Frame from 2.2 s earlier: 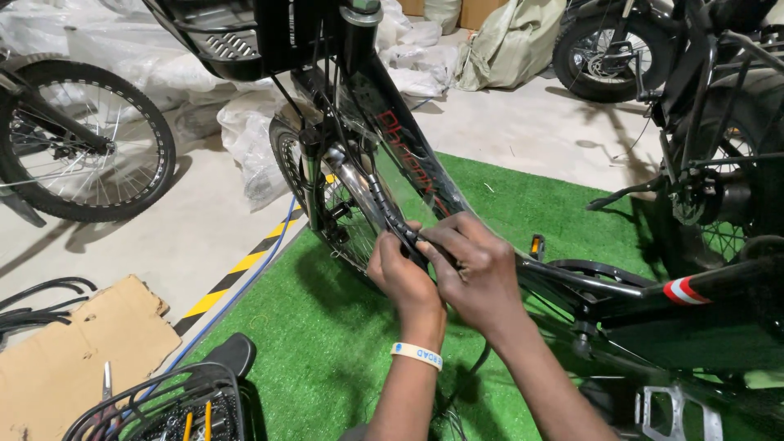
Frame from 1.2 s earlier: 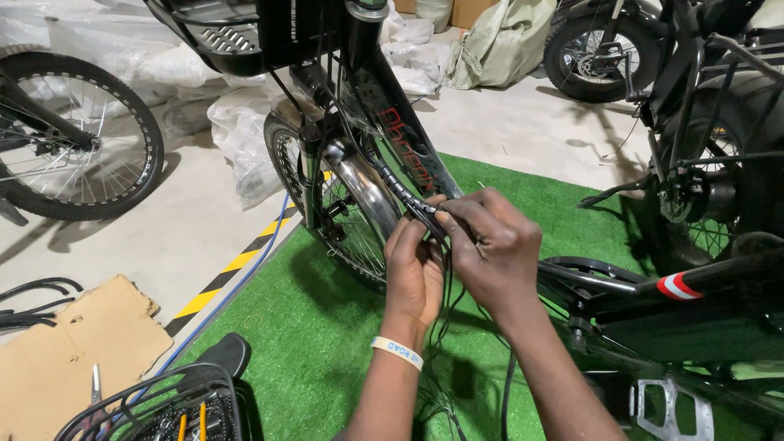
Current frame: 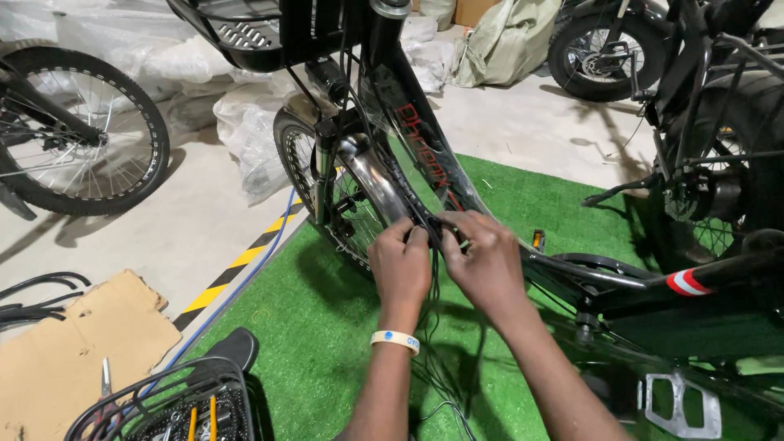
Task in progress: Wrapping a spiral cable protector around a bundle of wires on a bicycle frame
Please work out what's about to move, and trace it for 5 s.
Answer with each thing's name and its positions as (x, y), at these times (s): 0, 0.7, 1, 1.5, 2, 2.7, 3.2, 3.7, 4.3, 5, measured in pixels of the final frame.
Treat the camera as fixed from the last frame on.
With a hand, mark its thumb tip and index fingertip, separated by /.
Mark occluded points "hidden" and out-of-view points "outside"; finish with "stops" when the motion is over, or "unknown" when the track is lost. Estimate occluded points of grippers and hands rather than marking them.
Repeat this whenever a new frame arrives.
black spiral cable wrap: (435, 233) (441, 239) (442, 242) (436, 245) (439, 245) (446, 248) (445, 241) (439, 240) (443, 241) (448, 239)
bundle of black wires: (429, 230) (441, 248) (445, 253) (439, 256) (442, 256) (447, 261) (450, 253) (438, 246) (440, 239) (451, 251)
left hand: (422, 230)/(433, 239) (434, 231)/(429, 229) (440, 239)/(437, 232) (434, 239)/(429, 234) (432, 247)/(436, 237) (443, 241)/(437, 240) (450, 250)/(443, 256) (427, 243)/(440, 233) (430, 243)/(435, 239) (440, 234)/(438, 235)
right hand: (447, 232)/(438, 222) (452, 234)/(444, 224) (451, 232)/(447, 227) (444, 233)/(439, 231) (443, 231)/(440, 225) (455, 239)/(451, 233) (456, 230)/(453, 228) (452, 236)/(446, 223) (455, 247)/(450, 238) (464, 228)/(461, 224)

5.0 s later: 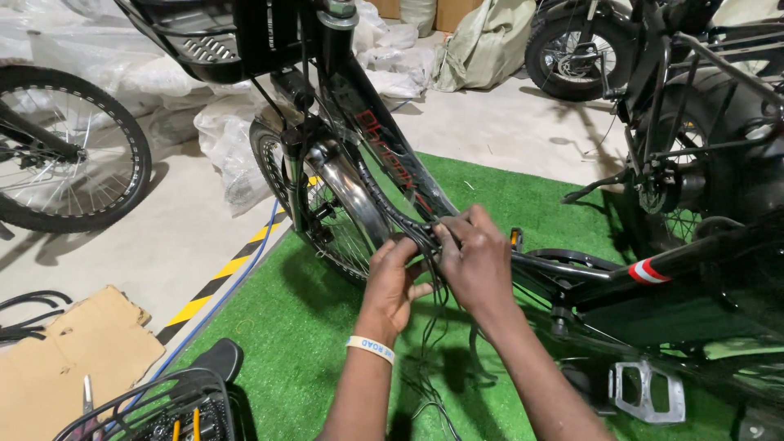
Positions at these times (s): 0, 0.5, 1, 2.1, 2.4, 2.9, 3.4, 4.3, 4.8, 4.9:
black spiral cable wrap: (428, 243) (418, 246) (420, 246) (419, 239) (426, 247) (432, 248) (423, 262) (430, 266) (431, 255) (432, 255)
bundle of black wires: (431, 255) (422, 258) (424, 258) (412, 234) (418, 242) (430, 258) (426, 273) (433, 278) (426, 248) (427, 247)
left hand: (420, 238)/(419, 239) (420, 245)/(424, 246) (415, 250)/(416, 254) (402, 237)/(410, 240) (405, 243)/(416, 243) (417, 245)/(419, 240) (418, 267)/(417, 245) (419, 267)/(428, 263) (424, 264)/(437, 259) (424, 261)/(438, 256)
right hand: (442, 231)/(439, 228) (430, 239)/(429, 237) (428, 245)/(428, 243) (430, 251)/(424, 242) (437, 254)/(432, 248) (448, 249)/(442, 244) (436, 264)/(434, 260) (442, 266)/(434, 259) (445, 253)/(441, 257) (445, 251)/(442, 255)

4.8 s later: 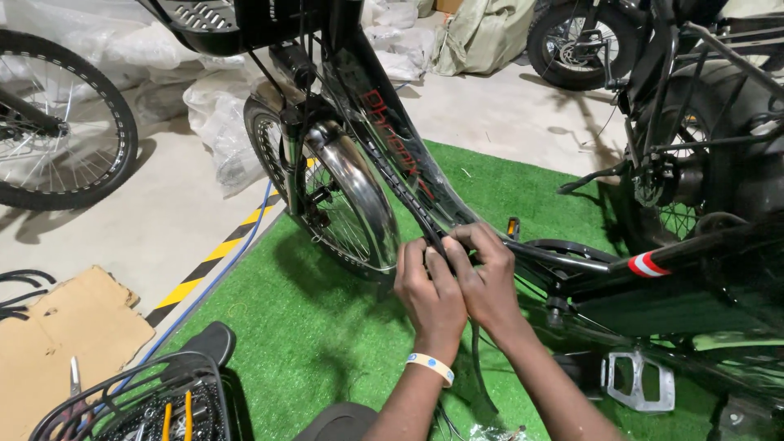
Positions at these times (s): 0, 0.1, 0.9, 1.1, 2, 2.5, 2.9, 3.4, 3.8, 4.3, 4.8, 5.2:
black spiral cable wrap: (435, 243) (436, 242) (436, 239) (436, 238) (436, 225) (434, 214) (437, 210) (433, 209) (428, 212) (417, 203) stops
bundle of black wires: (430, 235) (431, 234) (429, 229) (430, 229) (431, 218) (428, 206) (429, 201) (427, 200) (421, 201) (412, 196) stops
left hand: (429, 251)/(441, 246) (429, 248)/(442, 243) (429, 244)/(435, 241) (428, 244)/(431, 238) (422, 233)/(408, 212) (432, 231)/(422, 209) (425, 217)/(402, 190) (424, 219)/(410, 198) (415, 214)/(415, 190) (405, 212)/(415, 201) (414, 222)/(420, 209) (411, 221)/(420, 214)
right hand: (449, 240)/(445, 244) (449, 239)/(446, 243) (446, 244)/(444, 242) (443, 243)/(442, 240) (437, 235)/(438, 215) (437, 220)/(443, 209) (440, 218)/(439, 208) (435, 215)/(437, 205) (436, 212)/(431, 200) (424, 213)/(423, 199) (426, 218)/(430, 202) (429, 219)/(431, 203)

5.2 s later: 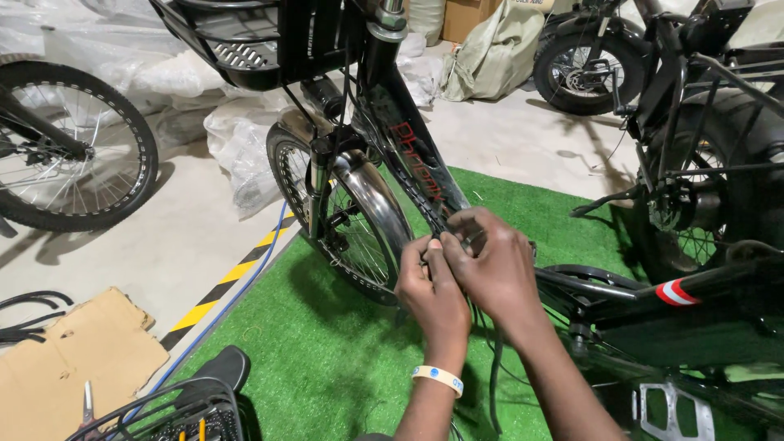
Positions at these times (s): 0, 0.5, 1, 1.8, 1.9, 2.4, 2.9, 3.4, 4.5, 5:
black spiral cable wrap: (441, 233) (451, 242) (440, 234) (423, 230) (422, 230) (426, 234) (429, 237) (432, 242) (435, 246) (440, 231)
bundle of black wires: (435, 224) (445, 233) (429, 218) (413, 207) (412, 206) (414, 205) (418, 208) (417, 211) (424, 219) (429, 214)
left hand: (432, 247)/(440, 240) (427, 200)/(414, 197) (405, 182)/(400, 172) (398, 177)/(382, 144) (395, 186)/(382, 143) (387, 177)/(384, 150) (387, 178)/(386, 157) (379, 167)/(382, 157) (389, 151)/(396, 150) (391, 152)/(401, 156)
right hand: (449, 245)/(451, 229) (456, 251)/(451, 228) (453, 253)/(447, 234) (409, 164)/(409, 154) (399, 163)/(400, 155) (406, 165)/(400, 147) (406, 163)/(401, 150) (409, 165)/(399, 163) (403, 177)/(410, 159) (426, 236)/(422, 227)

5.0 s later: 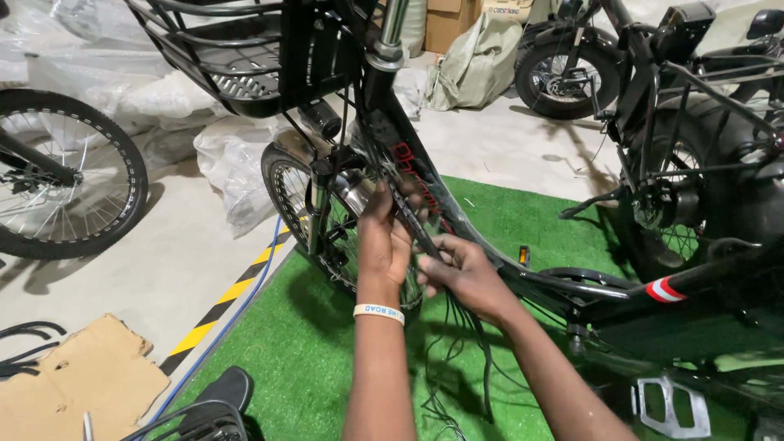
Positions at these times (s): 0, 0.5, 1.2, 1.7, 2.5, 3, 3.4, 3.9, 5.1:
black spiral cable wrap: (434, 255) (475, 265) (494, 298) (469, 285) (466, 288) (463, 288) (461, 287) (460, 286) (473, 290)
bundle of black wires: (423, 239) (467, 261) (474, 293) (468, 296) stops
left hand: (384, 182)/(393, 186) (452, 251)/(458, 247) (468, 284)/(473, 274) (458, 291)/(468, 279) (453, 292)/(469, 287) (457, 293)/(451, 284) (459, 295)/(453, 285) (457, 292)/(447, 286) (457, 329)/(454, 314)
right hand: (421, 260)/(416, 251) (476, 287)/(480, 259) (500, 291)/(496, 274) (471, 296)/(469, 262) (479, 285)/(469, 274) (476, 295)/(468, 284) (479, 296)/(467, 284) (467, 286)/(465, 271) (480, 283)/(481, 269)

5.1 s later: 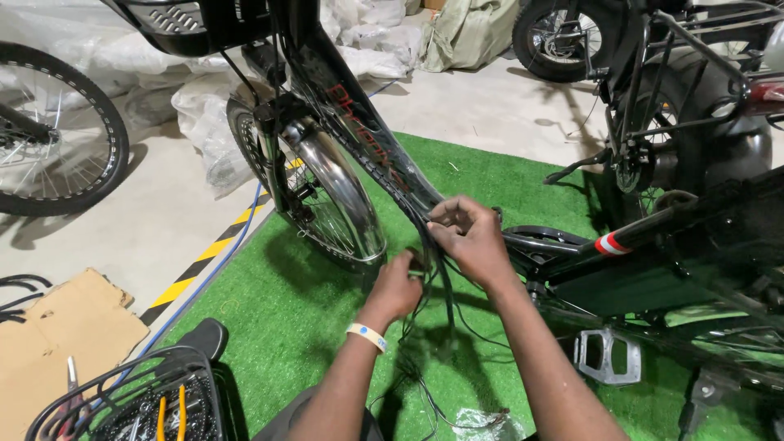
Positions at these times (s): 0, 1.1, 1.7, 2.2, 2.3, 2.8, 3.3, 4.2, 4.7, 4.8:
black spiral cable wrap: (426, 238) (406, 242) (406, 240) (408, 237) (406, 237) (401, 236) (398, 238) (401, 237) (402, 245) (400, 245)
bundle of black wires: (424, 249) (407, 248) (408, 248) (409, 247) (409, 247) (399, 238) (397, 239) (402, 245) (398, 249) (397, 248)
left hand: (418, 278)/(418, 265) (402, 248)/(397, 233) (399, 241)/(397, 232) (401, 238)/(401, 231) (400, 239)/(399, 233) (394, 241)/(398, 236) (385, 230)/(393, 236) (391, 236)/(401, 239) stops
right hand: (433, 231)/(434, 217) (421, 245)/(414, 227) (416, 241)/(417, 227) (418, 238)/(411, 229) (416, 239)/(411, 230) (412, 239)/(408, 232) (407, 241)/(405, 231) (414, 239)/(411, 232) (416, 242)/(408, 235) (410, 244)/(403, 237)

